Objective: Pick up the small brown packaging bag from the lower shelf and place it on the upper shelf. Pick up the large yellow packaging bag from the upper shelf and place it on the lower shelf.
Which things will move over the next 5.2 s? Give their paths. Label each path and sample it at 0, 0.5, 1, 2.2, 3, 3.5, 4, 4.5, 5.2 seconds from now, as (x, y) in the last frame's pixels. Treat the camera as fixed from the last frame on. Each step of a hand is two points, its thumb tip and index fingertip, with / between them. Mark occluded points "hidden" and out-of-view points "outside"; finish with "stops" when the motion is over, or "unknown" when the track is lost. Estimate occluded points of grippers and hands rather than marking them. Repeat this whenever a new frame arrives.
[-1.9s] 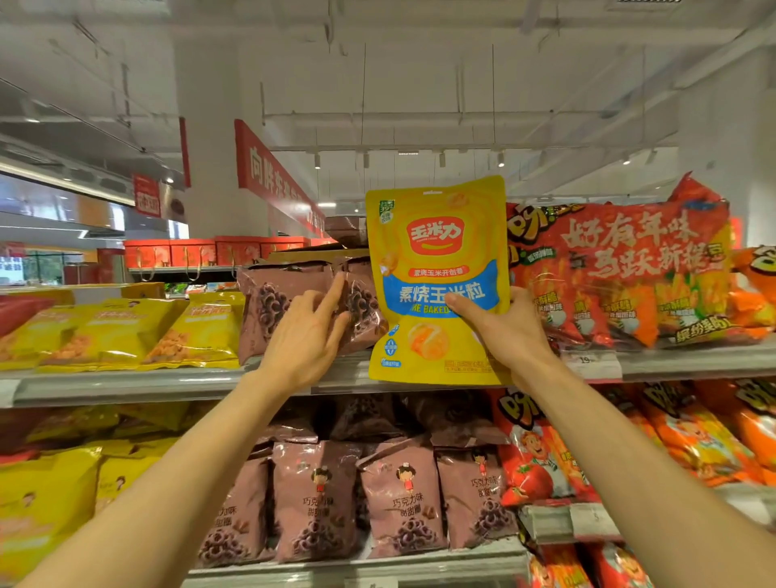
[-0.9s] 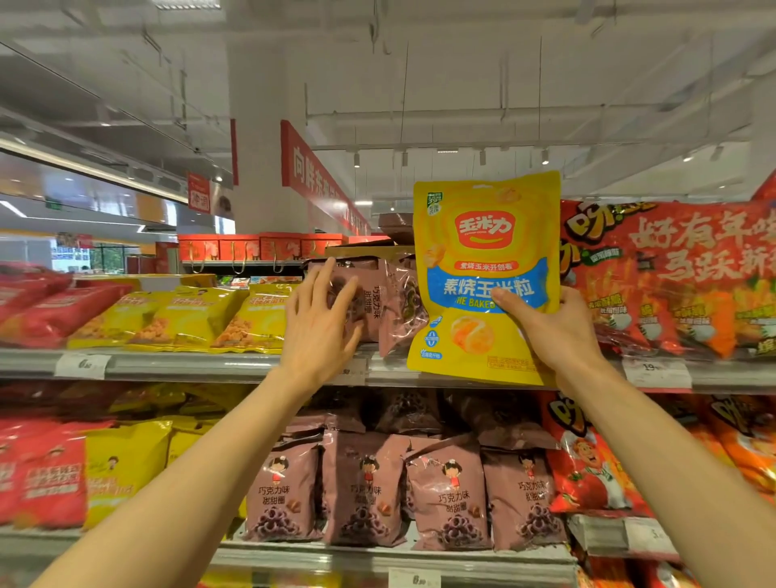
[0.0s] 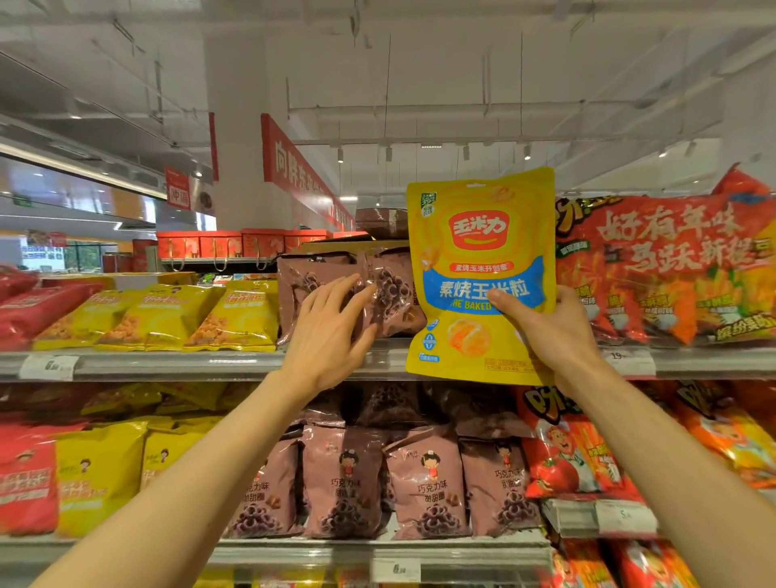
yellow corn snack bag with blue band: (481, 278) (456, 318) (437, 497) outside outside outside stops
left hand: (373, 325)/(369, 288) (425, 352)/(406, 335) outside/(398, 554) outside outside outside outside outside outside
right hand: (493, 288)/(523, 279) (480, 356)/(497, 348) outside/(504, 542) outside outside outside outside/(494, 577) outside outside

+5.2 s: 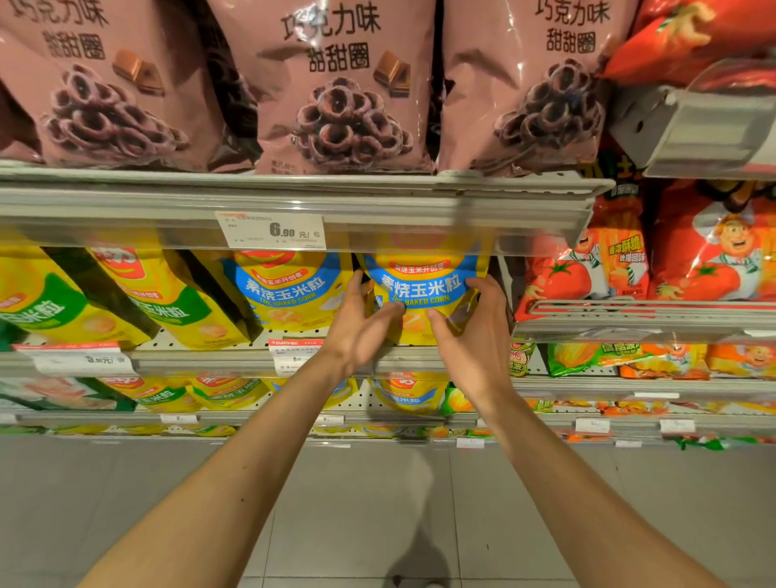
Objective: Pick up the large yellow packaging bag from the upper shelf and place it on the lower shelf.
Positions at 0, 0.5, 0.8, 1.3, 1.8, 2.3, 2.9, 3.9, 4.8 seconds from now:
yellow corn snack bag with blue band: (410, 390) (410, 390) (410, 390) (410, 390) (410, 390) (410, 390) (410, 390) (409, 372) (423, 356)
left hand: (402, 302)/(358, 267) (417, 307)/(381, 278) (415, 324)/(374, 282) (401, 316)/(369, 279) (379, 362)/(364, 333) (313, 431)/(309, 407) (365, 418)/(354, 394) (399, 406)/(371, 365) (339, 420)/(331, 410)
right hand: (432, 311)/(467, 278) (434, 326)/(460, 305) (434, 335)/(462, 317) (445, 330)/(462, 323) (435, 373)/(458, 343) (388, 441)/(417, 415) (417, 425)/(439, 405) (433, 394)/(443, 378) (398, 429)/(418, 415)

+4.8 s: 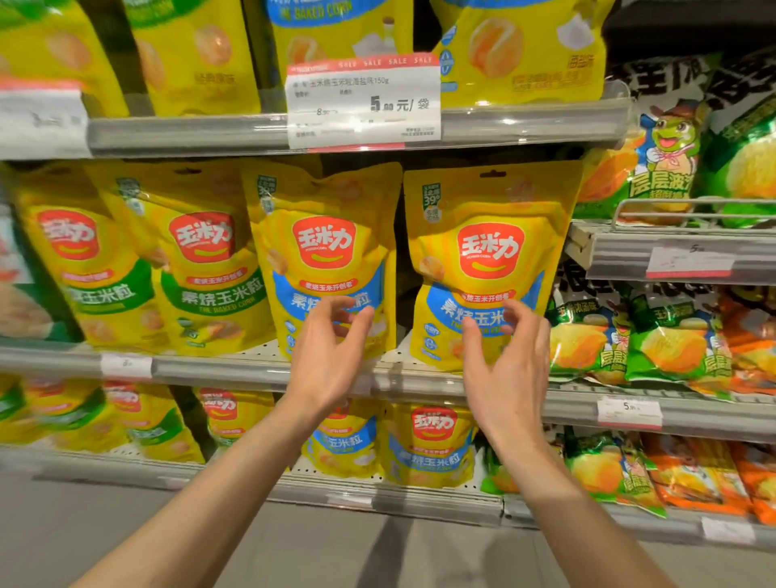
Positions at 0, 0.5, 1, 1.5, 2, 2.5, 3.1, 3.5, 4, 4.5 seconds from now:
left hand: (369, 305)/(356, 302) (298, 295)/(258, 271) (294, 295)/(258, 269) (289, 305)/(259, 277) (190, 318)/(144, 288) (173, 294)/(154, 261) (168, 302)/(162, 264) (167, 303)/(161, 273) (274, 311)/(265, 271) (282, 359)/(276, 324)
right hand: (470, 322)/(504, 304) (353, 296)/(399, 269) (356, 308)/(394, 281) (367, 316)/(408, 283) (241, 343)/(269, 315) (204, 291)/(256, 251) (212, 310)/(238, 260) (236, 310)/(244, 273) (352, 323)/(384, 281) (335, 368)/(368, 339)

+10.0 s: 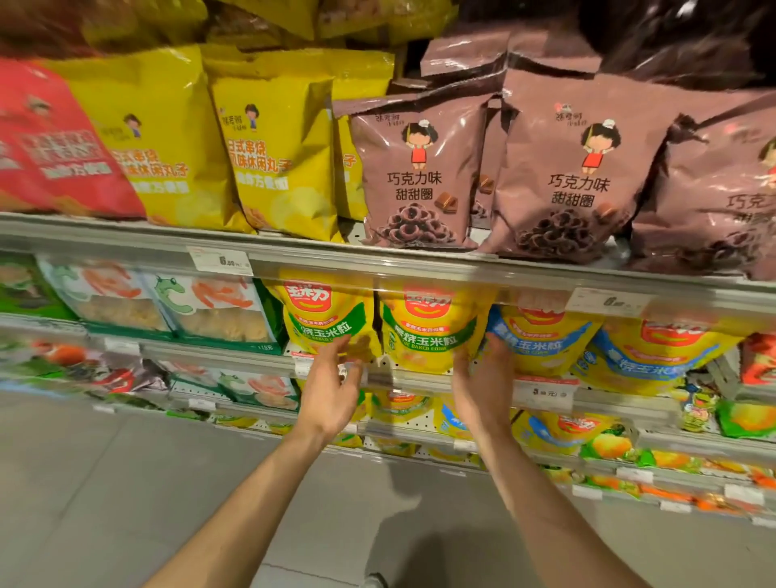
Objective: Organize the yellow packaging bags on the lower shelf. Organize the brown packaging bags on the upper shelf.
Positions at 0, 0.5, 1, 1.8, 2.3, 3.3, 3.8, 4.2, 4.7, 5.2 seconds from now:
left hand: (357, 358)/(348, 336) (303, 313)/(281, 287) (285, 328)/(277, 285) (363, 362)/(360, 328) (704, 330)/(676, 290) (667, 187)/(699, 127) (612, 186)/(619, 106) (538, 193)/(547, 130) (451, 179)/(457, 103) (458, 180)/(462, 111)
right hand: (462, 352)/(470, 342) (371, 324)/(376, 320) (352, 329)/(360, 311) (431, 379)/(443, 360) outside outside (670, 200)/(723, 116) (690, 192)/(744, 125) (522, 178)/(559, 102) (530, 185)/(564, 111)

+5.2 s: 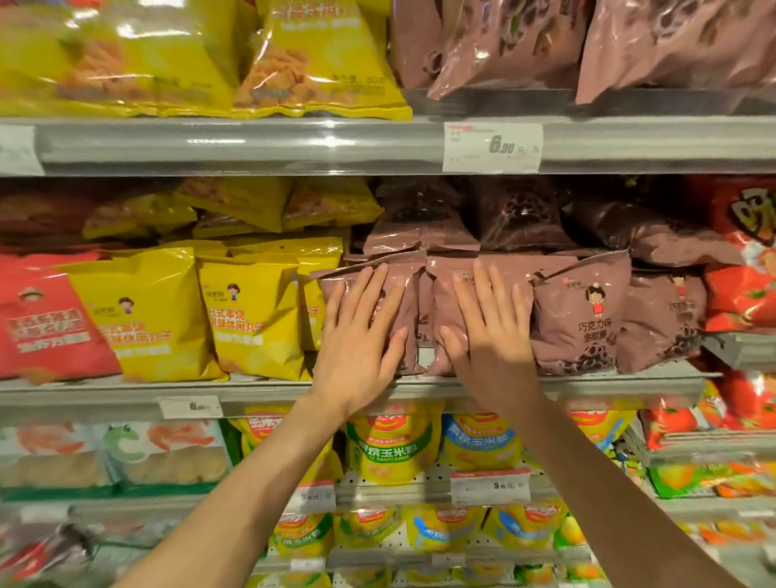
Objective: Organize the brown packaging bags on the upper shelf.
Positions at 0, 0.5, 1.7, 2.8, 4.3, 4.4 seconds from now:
left hand: (400, 324)/(396, 277) (249, 346)/(234, 313) (178, 316)/(175, 268) outside outside outside
right hand: (453, 322)/(464, 274) (358, 349)/(358, 328) (238, 331)/(256, 273) outside outside/(23, 285) (10, 340)/(62, 304)

